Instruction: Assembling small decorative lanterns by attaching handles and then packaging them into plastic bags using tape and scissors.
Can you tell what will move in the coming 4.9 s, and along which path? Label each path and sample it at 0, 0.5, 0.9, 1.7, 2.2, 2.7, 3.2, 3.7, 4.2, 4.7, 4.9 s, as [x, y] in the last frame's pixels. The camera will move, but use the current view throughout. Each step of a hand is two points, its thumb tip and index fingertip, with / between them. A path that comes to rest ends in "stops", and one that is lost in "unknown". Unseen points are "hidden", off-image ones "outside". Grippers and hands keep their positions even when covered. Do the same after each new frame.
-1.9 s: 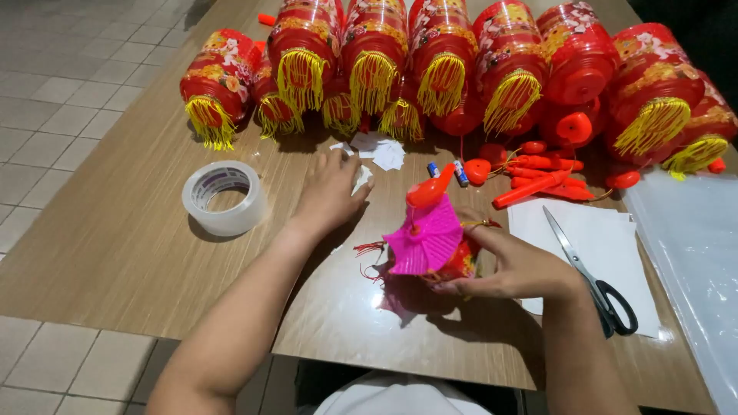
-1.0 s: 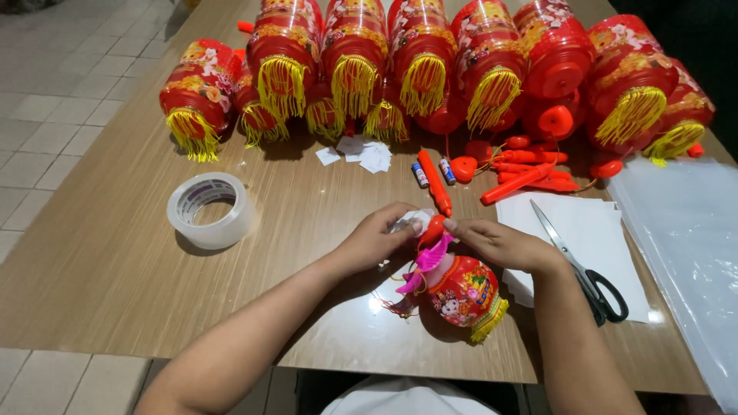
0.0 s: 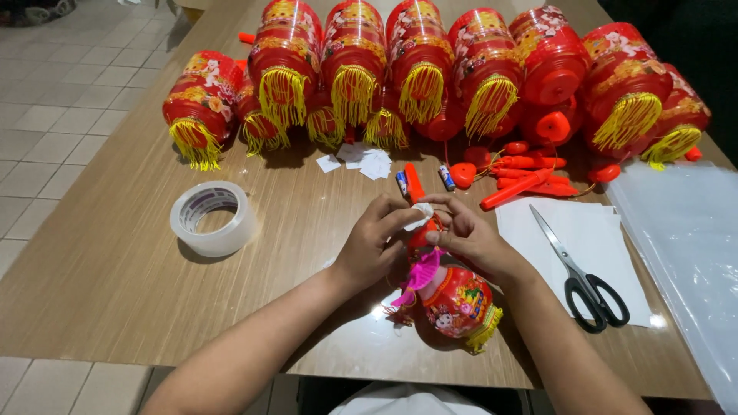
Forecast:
small red lantern with pink top: [454, 300] [441, 289] [441, 299] [443, 292] [439, 295] [439, 288] [447, 299] [452, 313] [452, 311] [456, 302] [453, 302]
orange-red plastic lantern handle: [414, 184] [423, 177] [424, 184] [425, 177] [412, 176] [407, 176] [403, 184] [408, 201] [494, 137] [395, 167] [388, 192]
crumpled white tissue: [420, 216] [416, 216] [412, 209] [402, 204] [401, 221] [396, 211] [406, 218] [417, 232] [397, 204] [430, 219] [402, 192]
left hand: [411, 229]/[426, 215] [412, 226]/[425, 213] [413, 214]/[424, 204] [410, 211]/[413, 201] [400, 203]/[413, 201] [420, 209]/[422, 207] [430, 237]/[421, 214] [433, 258]/[435, 228] [397, 203]/[404, 200] [416, 233]/[432, 220] [394, 204]/[402, 189]
right hand: [430, 234]/[422, 198] [434, 228]/[436, 189] [430, 243]/[429, 199] [455, 219]/[444, 190] [441, 227]/[429, 195] [436, 230]/[427, 197] [440, 217]/[437, 194] [439, 204]/[435, 203] [486, 184]/[497, 169] [431, 229]/[431, 194] [423, 240]/[420, 208]

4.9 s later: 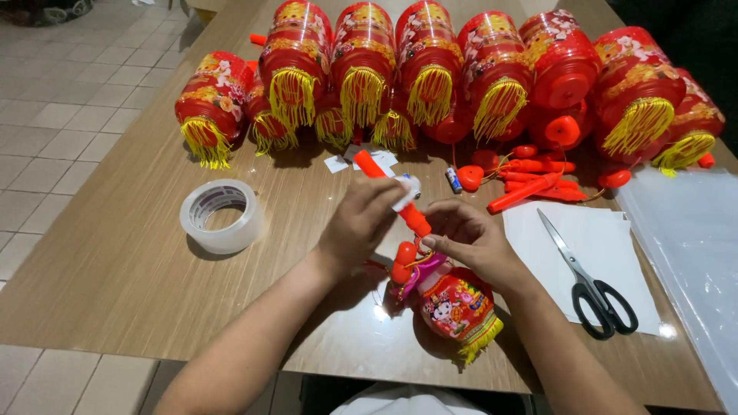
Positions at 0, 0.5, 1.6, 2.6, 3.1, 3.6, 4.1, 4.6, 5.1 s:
orange-red plastic lantern handle: [392, 193] [398, 202] [400, 219] [464, 146] [477, 163] [503, 140] [432, 208] [419, 205] [415, 205]
crumpled white tissue: [406, 193] [366, 166] hidden [402, 194] [462, 217] [351, 176] [343, 188] stops
left hand: [398, 204]/[406, 189] [373, 183]/[376, 167] [392, 191]/[366, 222] [387, 196]/[390, 192] [448, 245]/[456, 230] [350, 187]/[351, 179] [419, 221]/[423, 186] [400, 202]/[394, 209] [396, 197]/[388, 215]
right hand: [427, 241]/[424, 209] [435, 232]/[447, 214] [435, 235]/[444, 213] [475, 204]/[463, 179] [465, 212]/[454, 190] [485, 188]/[496, 164] [452, 225]/[445, 203] [458, 217]/[451, 197] [456, 209]/[453, 195]

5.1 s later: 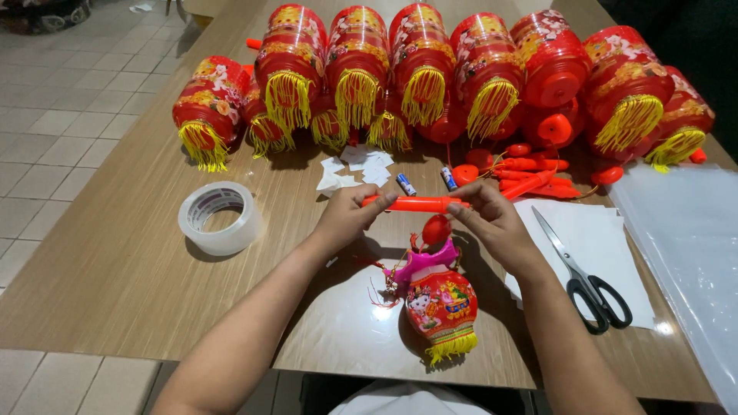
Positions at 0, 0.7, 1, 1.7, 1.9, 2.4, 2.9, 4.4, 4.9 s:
orange-red plastic lantern handle: [411, 204] [411, 208] [405, 207] [414, 190] [412, 191] [370, 161] [445, 203] [473, 197] [507, 181]
blue and white AA battery: [406, 184] [406, 184] [406, 184] [406, 184] [406, 184] [406, 184] [406, 184] [457, 170] hidden
left hand: [392, 196]/[384, 214] [379, 193]/[373, 222] [376, 175]/[376, 223] [388, 186]/[379, 165] [382, 178]/[378, 194] [334, 148]/[340, 175] [417, 224]/[414, 207] [464, 174]/[456, 155] [459, 162]/[465, 152]
right hand: [451, 208]/[448, 194] [444, 223]/[442, 202] [438, 227]/[439, 205] [452, 211]/[454, 192] [452, 212]/[455, 192] [475, 190]/[487, 172] [444, 213]/[438, 201] [465, 206]/[454, 194] [494, 189]/[486, 181]

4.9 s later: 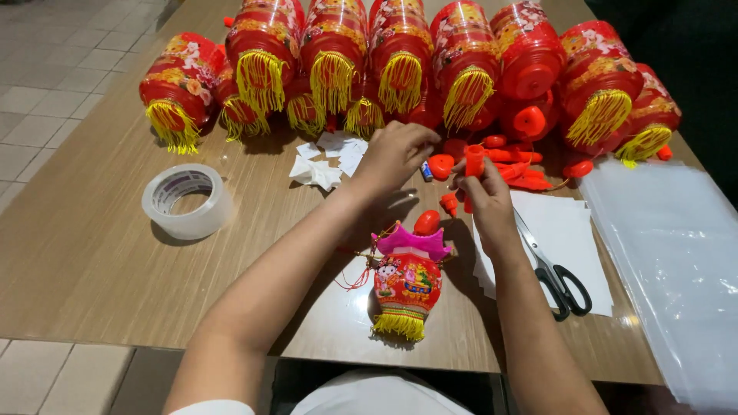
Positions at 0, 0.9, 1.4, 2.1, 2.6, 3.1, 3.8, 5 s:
small red lantern with pink top: [407, 282] [407, 282] [407, 282] [407, 282] [410, 281] [407, 287] [405, 296] [387, 302]
orange-red plastic lantern handle: [474, 169] [453, 181] [445, 185] [436, 171] [370, 190] [381, 198] [389, 202] [388, 203]
blue and white AA battery: [426, 171] [413, 151] [426, 158] [440, 152] [387, 174] [403, 194] hidden hidden
left hand: [430, 150]/[437, 141] [416, 160]/[420, 144] [432, 169]/[433, 158] [437, 177]/[443, 157] [382, 198]/[383, 177] [391, 205]/[396, 189] [389, 210]/[393, 194] [389, 213]/[394, 195]
right hand: [462, 177]/[454, 169] [444, 192]/[437, 175] [437, 197]/[435, 177] [433, 186]/[434, 158] [436, 208]/[453, 201] [418, 207]/[417, 183] [409, 211]/[404, 194] [404, 201]/[400, 196]

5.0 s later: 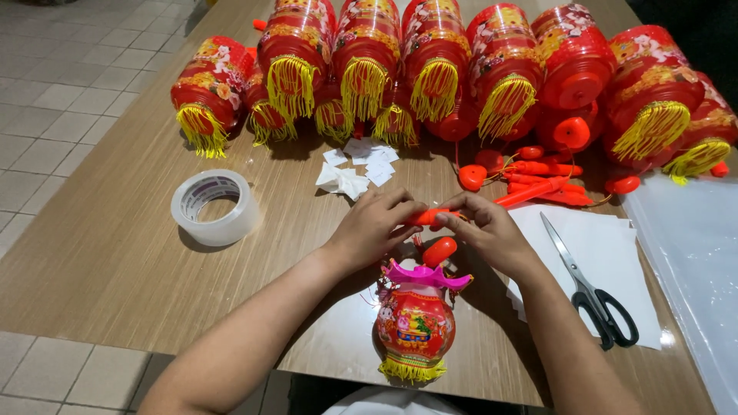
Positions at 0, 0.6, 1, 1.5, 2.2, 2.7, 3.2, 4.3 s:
orange-red plastic lantern handle: [420, 218] [416, 218] [416, 223] [405, 232] [418, 221] [418, 220] [416, 216] [414, 200]
left hand: [419, 229]/[425, 210] [421, 227]/[423, 211] [418, 225]/[422, 219] [410, 229]/[418, 236] [417, 228]/[420, 221] [417, 239]/[422, 210] [423, 240]/[423, 203] [402, 205]/[398, 194]
right hand: [437, 218]/[432, 211] [438, 228]/[434, 207] [435, 234]/[431, 212] [432, 238]/[427, 217] [434, 223]/[431, 211] [435, 214]/[431, 210] [438, 210]/[432, 207] [451, 200]/[447, 194]

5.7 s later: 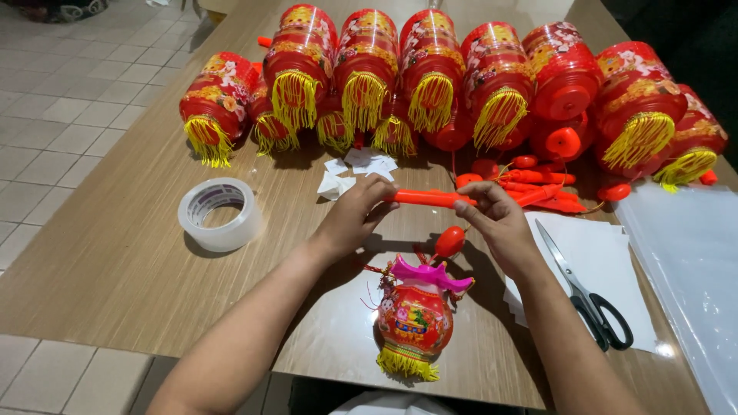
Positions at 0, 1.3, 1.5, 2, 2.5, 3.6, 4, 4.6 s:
small red lantern with pink top: [415, 319] [416, 315] [422, 297] [420, 245] stops
orange-red plastic lantern handle: [423, 198] [410, 206] [404, 192] [394, 174] [392, 166] [403, 171] [401, 173] [408, 183]
left hand: [397, 205]/[397, 198] [407, 215]/[406, 212] [399, 202]/[399, 202] [386, 184]/[389, 186] [380, 181]/[384, 184] [388, 186]/[391, 192] [388, 185]/[388, 193] [394, 193]/[399, 196]
right hand: [457, 205]/[459, 190] [468, 193]/[459, 185] stops

